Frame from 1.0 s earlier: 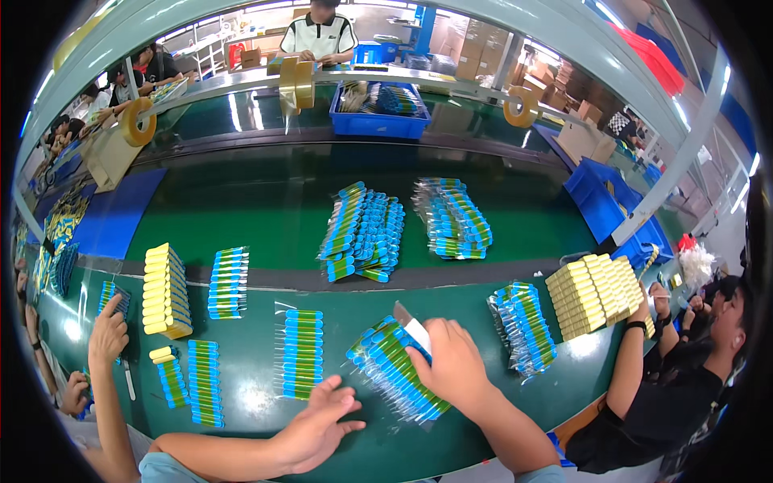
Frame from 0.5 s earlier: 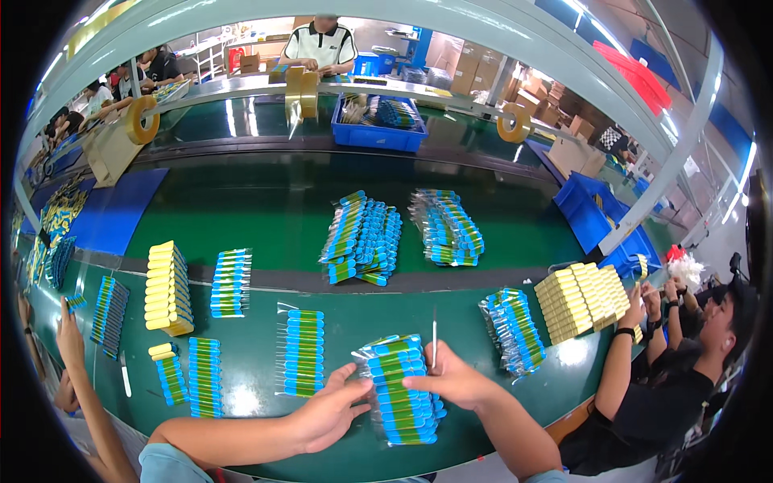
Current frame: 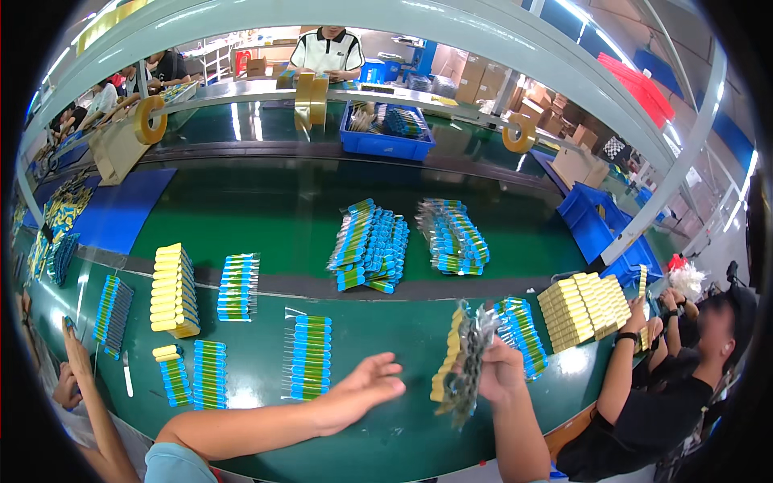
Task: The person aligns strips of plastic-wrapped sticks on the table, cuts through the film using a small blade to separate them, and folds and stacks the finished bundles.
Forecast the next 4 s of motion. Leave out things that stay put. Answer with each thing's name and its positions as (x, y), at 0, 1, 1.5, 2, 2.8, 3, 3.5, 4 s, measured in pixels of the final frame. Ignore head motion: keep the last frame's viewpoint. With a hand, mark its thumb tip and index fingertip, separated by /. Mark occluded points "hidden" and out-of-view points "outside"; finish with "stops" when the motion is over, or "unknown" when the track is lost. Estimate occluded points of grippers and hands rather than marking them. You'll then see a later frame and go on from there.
bundle of plastic-wrapped blue-green stick strips: (464, 362) (444, 380) (529, 343) (513, 345) (497, 342) (492, 336) (496, 345) (496, 345)
small metal blade: (492, 323) (501, 342) (566, 312) (549, 322) (559, 309) (506, 321) (497, 365) (408, 384)
blue-green stick strip with yellow back: (210, 374) (210, 374) (210, 374) (210, 374) (210, 374) (210, 374) (210, 374) (216, 404)
left hand: (400, 383)/(393, 355) (410, 402)/(426, 372) (490, 342)/(473, 336) (531, 334)/(488, 334) (483, 380)/(471, 333) (363, 439)/(359, 398) (241, 437)/(226, 420) (249, 433)/(221, 400)
right hand: (486, 356)/(472, 326) (469, 378)/(483, 348) (546, 333)/(553, 307) (528, 339)/(539, 320) (553, 321)/(560, 301) (506, 327)/(511, 307) (494, 359)/(506, 337) (415, 393)/(432, 398)

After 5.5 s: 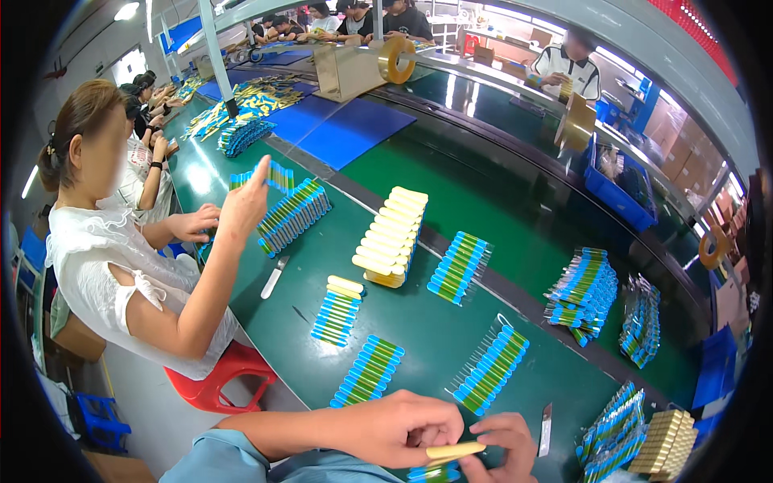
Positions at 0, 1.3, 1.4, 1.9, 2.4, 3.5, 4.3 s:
blue-green stick strip with yellow back: (444, 461) (586, 346) (585, 350) (541, 359) (523, 368) (472, 424) (533, 384)
blue-green stick strip with clear film edge: (490, 368) (490, 368) (490, 367) (449, 420) (429, 375) (441, 412) (454, 427)
blue-green stick strip: (368, 373) (424, 369) (445, 370) (384, 425) stops
blue-green stick strip with clear film edge: (459, 267) (459, 267) (459, 267) (459, 267) (459, 267) (491, 295) (482, 270)
left hand: (428, 451)/(445, 439) (422, 379)/(445, 367) (437, 378)/(465, 365) (445, 419)/(455, 413) (410, 349)/(441, 343) (426, 339)/(444, 322) (448, 411)/(464, 403)
right hand: (458, 457)/(485, 435) (584, 372)/(582, 339) (580, 374)/(586, 335) (536, 378)/(541, 349) (523, 382)/(524, 361) (466, 420)/(461, 405) (531, 388)/(533, 368)

